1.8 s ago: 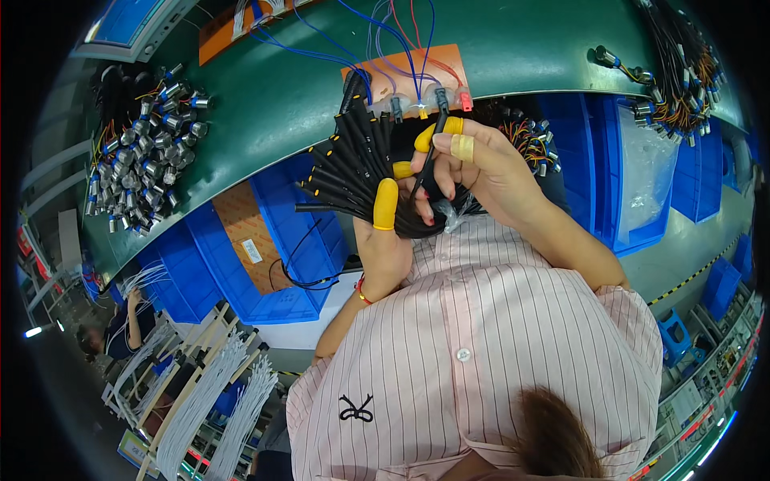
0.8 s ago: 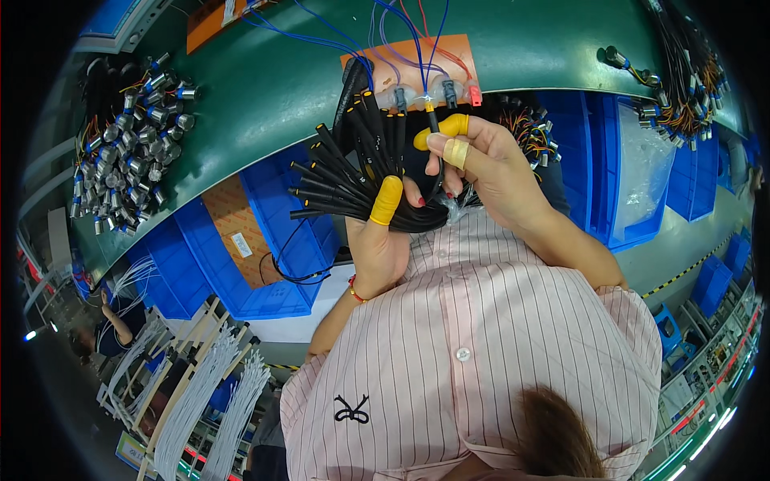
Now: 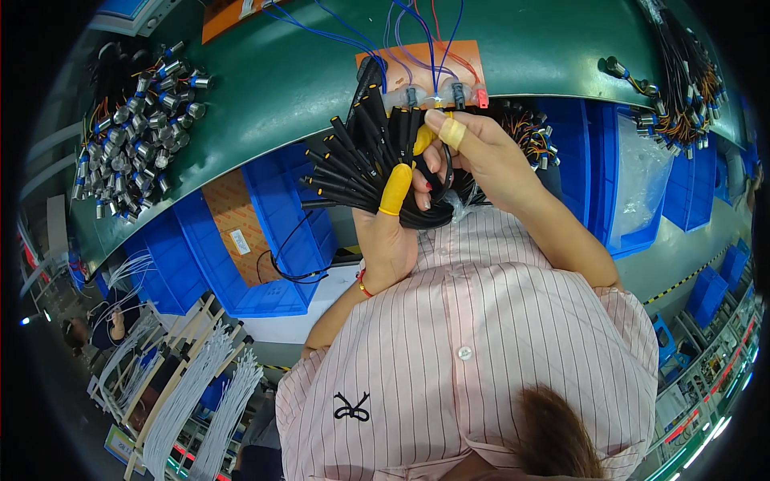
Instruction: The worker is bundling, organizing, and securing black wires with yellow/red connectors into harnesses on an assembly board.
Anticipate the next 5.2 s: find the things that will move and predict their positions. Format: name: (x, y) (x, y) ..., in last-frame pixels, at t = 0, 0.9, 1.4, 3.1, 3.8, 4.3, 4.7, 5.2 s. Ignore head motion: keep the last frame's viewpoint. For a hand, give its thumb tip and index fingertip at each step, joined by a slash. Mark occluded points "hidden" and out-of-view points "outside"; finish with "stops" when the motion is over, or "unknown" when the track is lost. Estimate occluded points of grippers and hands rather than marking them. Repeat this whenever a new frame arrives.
bundle of black cables with yellow connectors: (374, 179) (388, 177) (397, 181) (393, 185) (402, 178) (403, 180) (401, 168) (409, 200)
left hand: (400, 177)/(404, 165) (418, 178)/(419, 177) (427, 181)/(438, 178) (425, 180)/(438, 171) (436, 174)/(444, 165) (437, 178)/(437, 159) (439, 164)/(442, 147) (442, 189)/(443, 176)
right hand: (434, 112)/(427, 152) (446, 150)/(435, 149) (442, 138)/(447, 161) (448, 144)/(440, 156) (443, 136)/(431, 151) (436, 133)/(437, 150) (438, 126)/(434, 144) (455, 149)/(442, 167)

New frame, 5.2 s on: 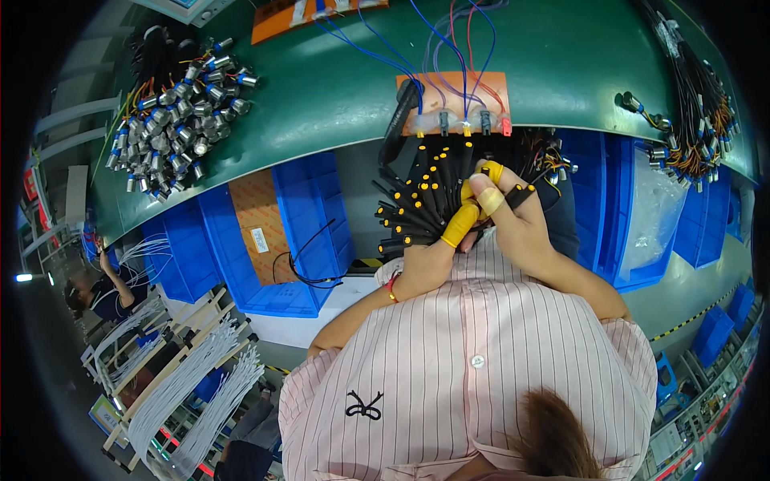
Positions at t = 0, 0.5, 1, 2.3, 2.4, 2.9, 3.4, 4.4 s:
bundle of black cables with yellow connectors: (433, 213) (437, 213) (430, 211) (437, 205) (435, 205) (437, 227) (416, 206) (416, 206)
left hand: (464, 206)/(466, 195) (468, 208)/(475, 217) (462, 206)/(473, 207) (472, 198)/(480, 211) (469, 197)/(478, 207) (476, 226)/(476, 225) (449, 206)/(458, 208) (441, 195)/(458, 207)
right hand: (479, 169)/(466, 186) (482, 151)/(467, 159) (471, 155)/(457, 173) (474, 141)/(481, 167) (470, 141)/(478, 169) (491, 159)/(485, 180) (475, 173)/(476, 164) (646, 460)/outside

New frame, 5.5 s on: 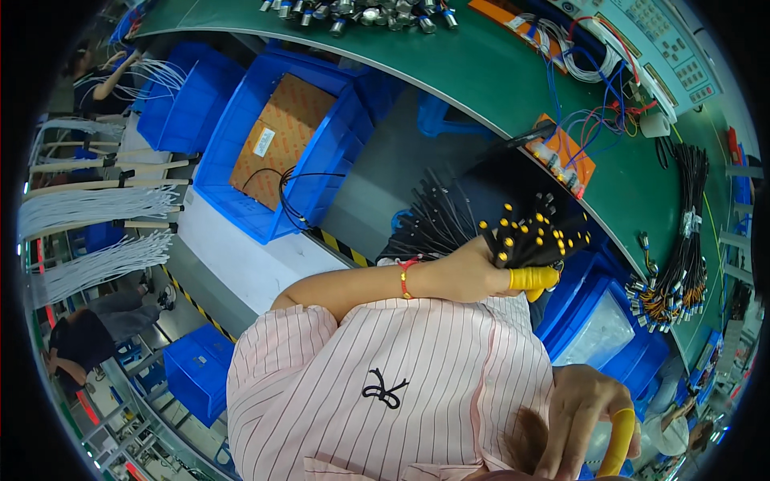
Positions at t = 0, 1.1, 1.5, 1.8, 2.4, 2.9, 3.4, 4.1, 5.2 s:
bundle of black cables with yellow connectors: (523, 247) (511, 218) (504, 220) (496, 204) (494, 239) (488, 216) (468, 196) (476, 197) (476, 201)
left hand: (551, 282)/(547, 285) (538, 241)/(533, 251) (531, 237)/(520, 258) (527, 227)/(517, 248) (505, 215)/(533, 220) (505, 233)/(513, 244) (479, 211)/(488, 221) (487, 219)/(488, 212) (488, 224)/(489, 217)
right hand: (638, 453)/(612, 463) (636, 441)/(624, 462) (642, 415)/(614, 423) (496, 278)/(513, 231) (495, 302)/(513, 278) (545, 231)/(534, 215) (539, 196)/(527, 189) (550, 195)/(537, 190) (555, 202)/(537, 205)

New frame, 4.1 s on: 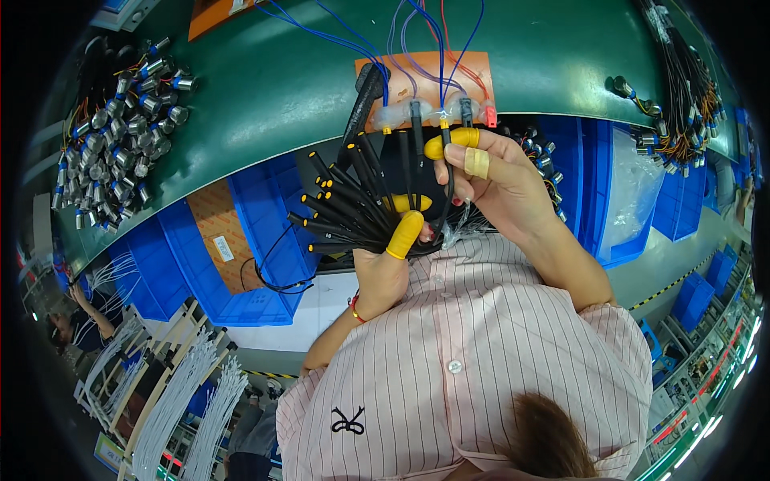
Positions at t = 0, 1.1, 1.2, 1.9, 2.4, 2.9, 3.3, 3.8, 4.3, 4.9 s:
bundle of black cables with yellow connectors: (375, 220) (379, 223) (380, 224) (385, 225) (377, 225) (378, 225) (376, 222) (373, 223) (389, 221) (394, 217)
left hand: (411, 219)/(409, 205) (415, 225)/(414, 211) (420, 226)/(419, 213) (426, 229)/(426, 220) (416, 222)/(415, 212) (418, 224)/(414, 209) (418, 220)/(416, 207) (415, 219)/(410, 206) (436, 222)/(428, 205) (440, 219)/(446, 214)
right hand: (458, 148)/(438, 151) (471, 151)/(452, 167) (461, 152)/(449, 174) (449, 155)/(428, 166) (445, 158)/(438, 166) (441, 149)/(445, 167) (444, 133)/(447, 159) (440, 198)/(438, 223) (442, 161)/(446, 176) (440, 158)/(461, 177)

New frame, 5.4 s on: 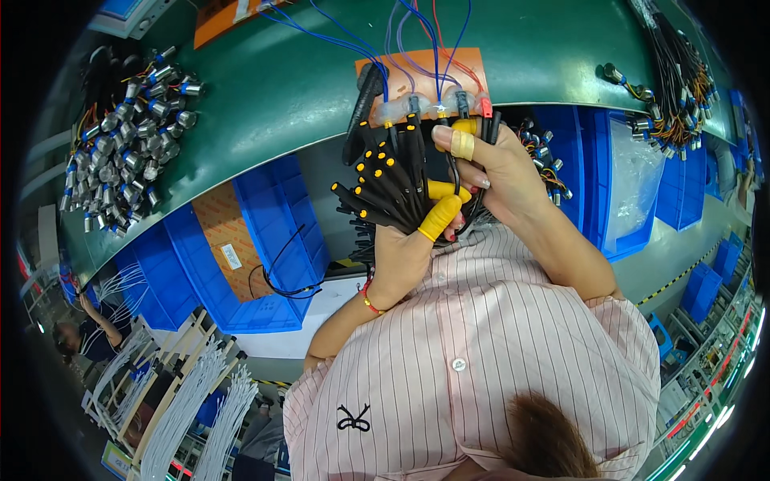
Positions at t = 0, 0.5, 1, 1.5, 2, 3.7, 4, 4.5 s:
bundle of black cables with yellow connectors: (404, 202) (373, 202) (381, 204) (394, 207) (394, 208) (392, 209) (390, 205) (396, 199)
left hand: (449, 201)/(453, 196) (397, 195)/(421, 190) (408, 195)/(419, 186) (428, 201)/(435, 198) (433, 204)/(441, 209) (433, 205)/(436, 197) (434, 199)/(436, 193) (438, 195)/(442, 189)
right hand: (445, 131)/(447, 148) (442, 132)/(450, 173) (465, 128)/(444, 136) (446, 151)/(429, 162) (452, 139)/(432, 163) (450, 146)/(436, 162) (448, 140)/(431, 156) (454, 126)/(437, 152)

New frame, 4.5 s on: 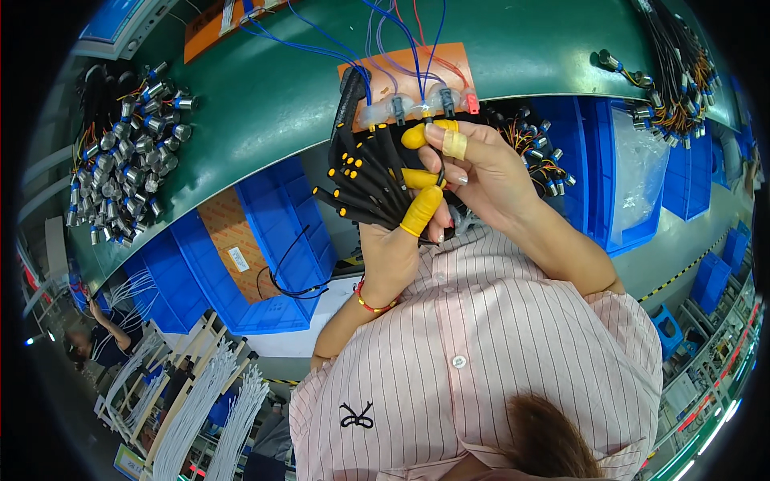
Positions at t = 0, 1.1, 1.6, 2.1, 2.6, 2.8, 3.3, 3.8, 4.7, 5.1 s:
bundle of black cables with yellow connectors: (386, 200) (377, 198) (394, 191) (395, 182) (400, 194) (385, 197) (399, 197) (391, 193) (394, 180) (388, 180)
left hand: (428, 194)/(433, 187) (411, 189)/(425, 178) (433, 186)/(435, 176) (436, 176)/(433, 163) (435, 183)/(447, 183) (417, 181)/(433, 177) (431, 190)/(441, 186) (428, 188)/(439, 180) (434, 169)/(451, 171) (427, 174)/(435, 161)
right hand: (440, 123)/(425, 150) (419, 155)/(419, 176) (440, 141)/(425, 159) (442, 126)/(428, 146) (440, 139)/(434, 165) (472, 129)/(458, 150) (436, 148)/(426, 155) (441, 143)/(429, 155) (436, 134)/(431, 151) (430, 132)/(420, 152)

